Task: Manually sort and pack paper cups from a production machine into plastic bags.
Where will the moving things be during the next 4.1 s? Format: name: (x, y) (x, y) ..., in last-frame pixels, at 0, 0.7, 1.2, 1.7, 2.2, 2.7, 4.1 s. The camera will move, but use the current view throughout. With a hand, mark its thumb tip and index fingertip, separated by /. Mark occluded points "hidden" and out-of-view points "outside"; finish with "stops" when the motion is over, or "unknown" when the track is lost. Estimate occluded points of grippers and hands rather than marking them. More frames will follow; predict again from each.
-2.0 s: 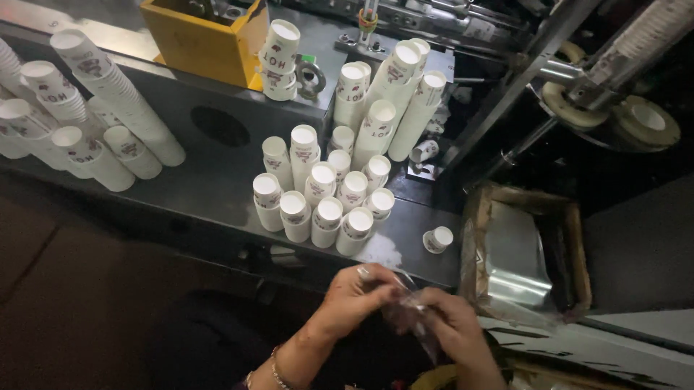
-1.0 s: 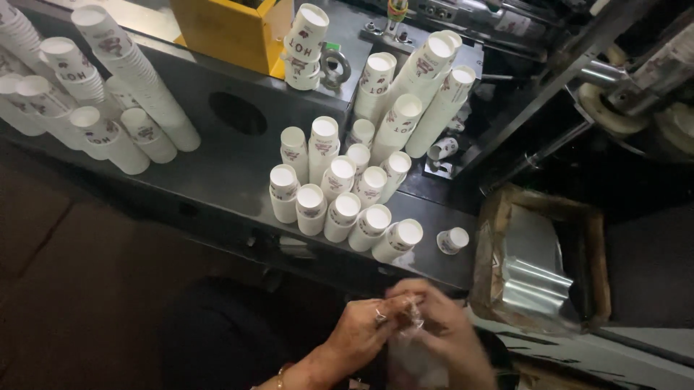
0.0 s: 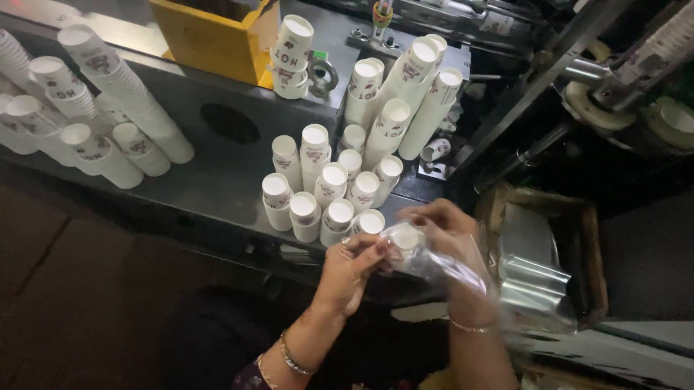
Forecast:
clear plastic bag: (445, 265) (391, 340) (447, 337) hidden hidden hidden hidden
clear plastic bag: hidden hidden hidden (503, 266) (432, 308) (395, 303) (406, 331)
short stack of paper cups: (403, 245) (416, 360) (492, 344) hidden hidden hidden hidden
left hand: (384, 252)/(390, 247) (382, 281)/(385, 273) (419, 324)/(423, 312) (398, 302)/(401, 303) (406, 292)/(403, 276) (334, 262)/(336, 266) (383, 318)/(406, 296)
right hand: (419, 222)/(415, 223) (402, 304)/(391, 296) (454, 352)/(464, 338) (513, 245)/(514, 230) (458, 296)/(443, 295) (426, 297)/(426, 296) (408, 306)/(400, 285)

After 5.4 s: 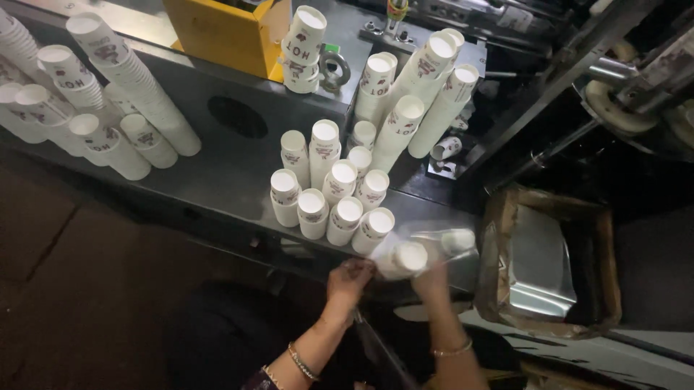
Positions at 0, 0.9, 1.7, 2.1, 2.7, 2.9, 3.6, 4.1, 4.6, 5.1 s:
clear plastic bag: (418, 247) (414, 350) hidden hidden hidden hidden hidden hidden hidden hidden
clear plastic bag: hidden hidden hidden hidden hidden hidden hidden (405, 329) (408, 355) (416, 340)
short stack of paper cups: (401, 261) (406, 364) hidden hidden hidden hidden hidden hidden hidden hidden
short stack of paper cups: (372, 232) (372, 232) (372, 232) (365, 237) (400, 238) stops
short stack of paper cups: (372, 190) (372, 190) (372, 190) (372, 190) (367, 189) (365, 187) (366, 225) stops
left hand: (371, 269)/(372, 264) (417, 338)/(421, 319) (347, 256)/(352, 254) (343, 262)/(346, 255) (359, 269)/(360, 263) (363, 264)/(366, 263) (374, 271)/(377, 265) (357, 254)/(371, 263) (396, 323)/(396, 312) (383, 296)/(397, 286)
right hand: (414, 252)/(408, 246) (423, 364)/(426, 337) (350, 224)/(348, 210) (372, 239)/(372, 229) (376, 190)/(381, 181) (375, 191)/(376, 179) (430, 282)/(431, 275) (435, 315)/(422, 326) (431, 339)/(429, 350) (418, 306)/(411, 309)

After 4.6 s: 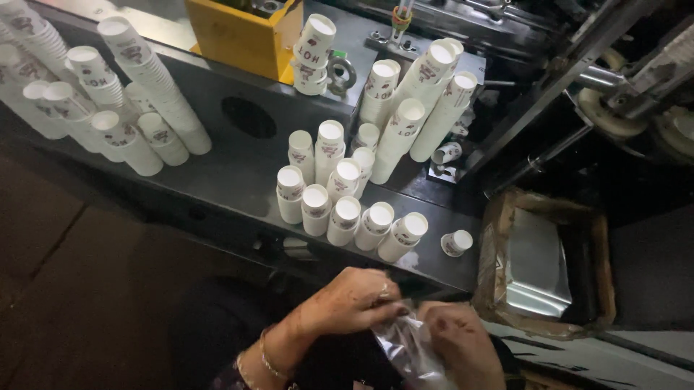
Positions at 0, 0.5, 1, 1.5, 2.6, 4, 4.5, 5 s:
clear plastic bag: (410, 349) (417, 335) (403, 299) (427, 247) (488, 340) hidden hidden hidden
short stack of paper cups: (402, 237) (402, 237) (402, 237) (408, 256) hidden hidden hidden hidden
long stack of paper cups: hidden hidden hidden hidden hidden hidden (368, 288) (402, 242)
left hand: (399, 317)/(399, 306) (387, 291)/(400, 281) (405, 313)/(396, 313) (397, 254)/(398, 251) (422, 276)/(420, 268) (403, 239)/(403, 241) (283, 232)/(319, 223) (375, 271)/(365, 244)
right hand: (432, 334)/(430, 345) (420, 303)/(413, 306) (403, 286)/(402, 289) (426, 226)/(416, 227) (491, 347)/(503, 333) outside (435, 306)/(434, 284) (404, 259)/(416, 216)

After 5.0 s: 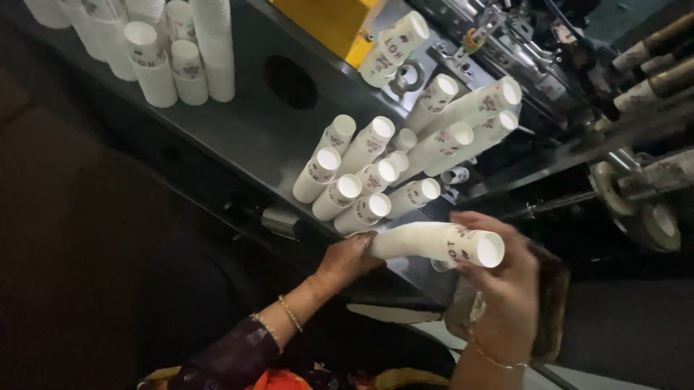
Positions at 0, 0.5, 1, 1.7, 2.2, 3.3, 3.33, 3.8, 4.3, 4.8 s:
long stack of paper cups: (434, 243) (425, 223) (427, 223) (411, 251) (413, 247) (411, 244) (411, 244) (422, 225) hidden hidden
tall stack of paper cups: (434, 149) (434, 149) (434, 149) (434, 149) (434, 149) (445, 142) (445, 143) (467, 241) (416, 230) (417, 223)
left hand: (381, 261)/(376, 234) (354, 241)/(362, 231) (362, 244)/(378, 229) (365, 253)/(379, 243) (380, 261)/(395, 250) (388, 272)/(379, 261) (388, 272)/(377, 261) (397, 243)/(390, 241) (363, 241)/(360, 241) (376, 236)/(368, 241)
right hand: (454, 260)/(470, 223) (401, 239)/(412, 210) (401, 240)/(414, 214) (392, 262)/(402, 246) (414, 264)/(426, 238) (439, 144)/(463, 127) (435, 146)/(459, 129) (473, 251)/(484, 227) (407, 243)/(427, 213) (399, 238)/(410, 218)

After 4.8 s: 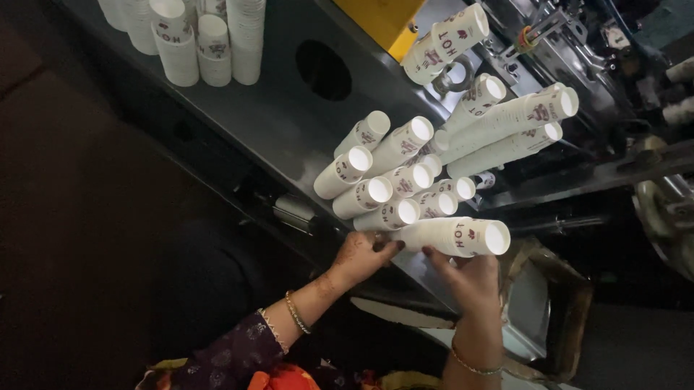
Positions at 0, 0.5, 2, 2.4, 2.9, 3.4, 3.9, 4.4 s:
tall stack of paper cups: (447, 236) (478, 241) (459, 201) (462, 223) (455, 243) (457, 244) (427, 256) (418, 245)
left hand: (402, 246)/(392, 248) (425, 247)/(420, 256) (411, 244)/(415, 237) (412, 234)/(414, 224) (391, 250)/(383, 247) (403, 253)/(397, 259) (385, 261)/(382, 261) (378, 247)/(375, 247)
right hand: (428, 251)/(441, 232) (450, 248)/(476, 230) (452, 216)/(473, 183) (438, 242)/(450, 218) (427, 258)/(440, 237) (425, 257)/(443, 233) (407, 269)/(422, 247) (402, 263)/(410, 244)

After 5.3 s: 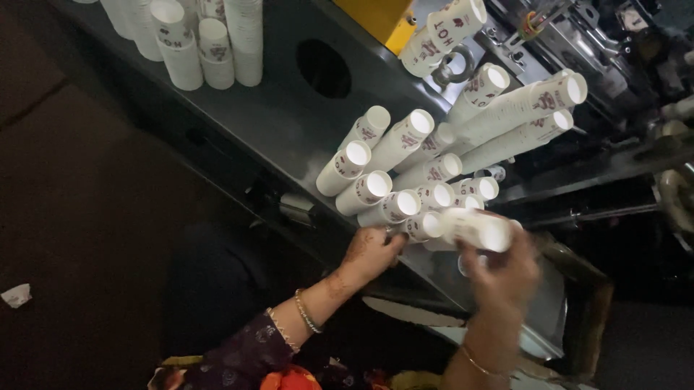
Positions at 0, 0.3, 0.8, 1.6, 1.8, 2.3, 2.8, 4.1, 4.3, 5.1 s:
tall stack of paper cups: (475, 230) (527, 272) (451, 262) (441, 256) (440, 257) (472, 265) hidden hidden hidden hidden
short stack of HOT paper cups: (178, 46) (178, 46) (178, 46) (174, 33) (174, 48) (397, 247) (419, 229) (408, 228) stops
left hand: (403, 236)/(397, 247) (401, 247)/(397, 245) (418, 247)/(411, 247) (200, 70)/(169, 51) (200, 87)/(174, 69) (379, 267)/(373, 234) (392, 240)/(386, 240) (407, 262)/(412, 262) (401, 246)/(401, 251) (392, 247)/(398, 249)
right hand: (464, 240)/(491, 221) (513, 276)/(542, 268) (445, 269)/(466, 261) (426, 264)/(448, 258) (426, 265)/(451, 260) (446, 275)/(473, 245) (417, 243)/(441, 214) (440, 283)/(467, 252) (436, 251)/(467, 225) (435, 276)/(466, 247)

